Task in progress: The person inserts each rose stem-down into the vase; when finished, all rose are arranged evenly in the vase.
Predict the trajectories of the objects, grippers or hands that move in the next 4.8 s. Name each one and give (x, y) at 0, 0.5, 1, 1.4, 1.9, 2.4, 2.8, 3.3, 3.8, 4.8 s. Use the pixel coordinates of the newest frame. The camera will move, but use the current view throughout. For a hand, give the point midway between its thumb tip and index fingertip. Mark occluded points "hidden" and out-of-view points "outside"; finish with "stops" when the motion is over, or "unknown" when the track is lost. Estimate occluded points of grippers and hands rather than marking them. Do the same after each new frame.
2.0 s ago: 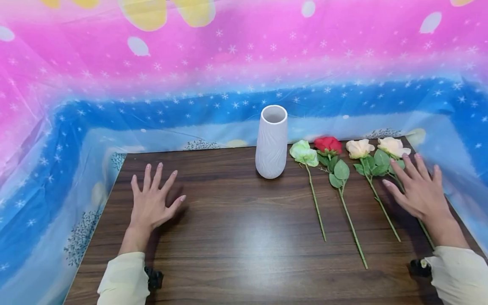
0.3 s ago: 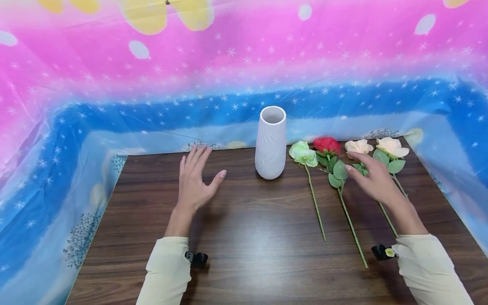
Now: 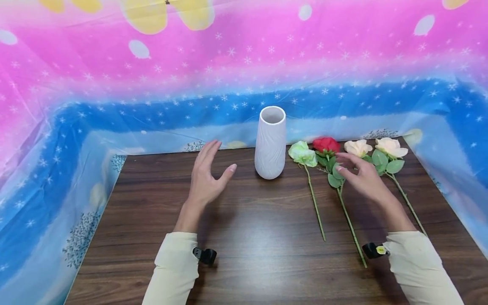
pale green rose: (303, 155) (303, 155) (303, 155) (303, 155) (303, 155) (303, 155) (305, 154) (305, 151) (307, 144) (328, 119)
left hand: (224, 152) (238, 142) (254, 126) (261, 121) (268, 118) stops
right hand: (327, 159) (315, 163) (306, 163) (304, 168) (302, 171) (300, 173) (301, 173) (301, 172) (299, 168) (308, 145)

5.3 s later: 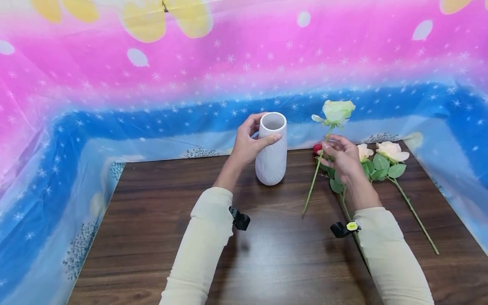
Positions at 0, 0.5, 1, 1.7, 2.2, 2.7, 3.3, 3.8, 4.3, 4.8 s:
pale green rose: (337, 113) (345, 102) (372, 88) (402, 72) (421, 61) (430, 46) (426, 29) (414, 23) (397, 24) (382, 26)
right hand: (315, 140) (320, 131) (334, 116) (352, 99) (363, 88) (367, 75) (358, 64) (348, 60) (335, 63) (326, 68)

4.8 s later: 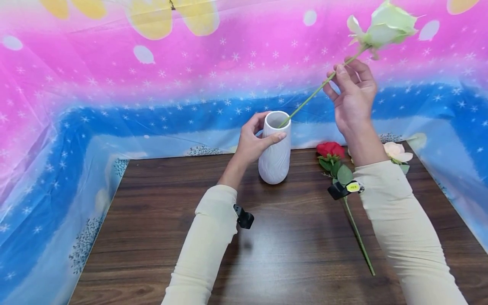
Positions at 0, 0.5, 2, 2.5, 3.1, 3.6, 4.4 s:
pale green rose: (389, 26) (369, 30) (288, 55) (303, 58) (309, 66) (310, 70) (268, 105)
right hand: (331, 67) (318, 71) (272, 98) (281, 98) (286, 102) (285, 107) (287, 122)

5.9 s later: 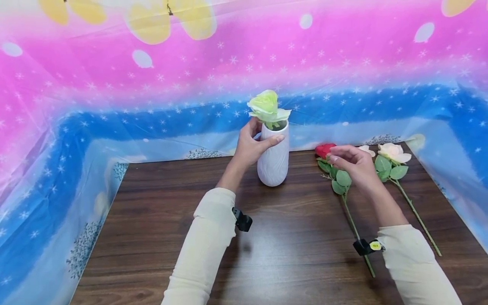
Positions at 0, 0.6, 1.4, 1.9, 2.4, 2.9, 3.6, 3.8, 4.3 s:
red rose: (326, 151) (326, 151) (334, 155) (336, 158) (334, 160) (338, 158) (330, 144) (331, 138) (339, 124)
right hand: (321, 154) (325, 175) (334, 184) (335, 191) (336, 194) (334, 190) (331, 175) (329, 170) (332, 160)

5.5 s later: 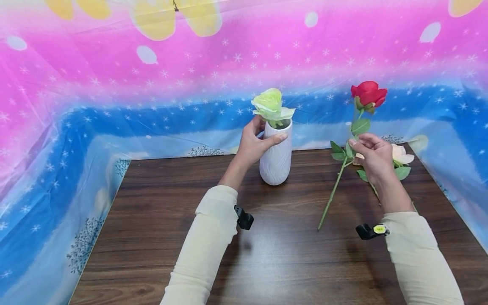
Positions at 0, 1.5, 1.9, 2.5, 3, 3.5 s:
red rose: (368, 96) (424, 48) (448, 37) (477, 23) (482, 22) (476, 1)
right hand: (342, 140) (361, 99) (371, 86) (394, 67) (414, 50) (411, 33)

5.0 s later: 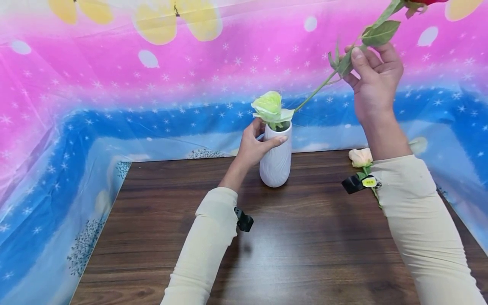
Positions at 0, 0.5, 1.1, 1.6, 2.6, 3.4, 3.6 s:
red rose: (418, 3) (398, 7) (378, 12) (360, 18) (329, 37) (291, 58) (289, 59)
right hand: (348, 48) (332, 55) (318, 66) (308, 75) (293, 91) (278, 105) (277, 105)

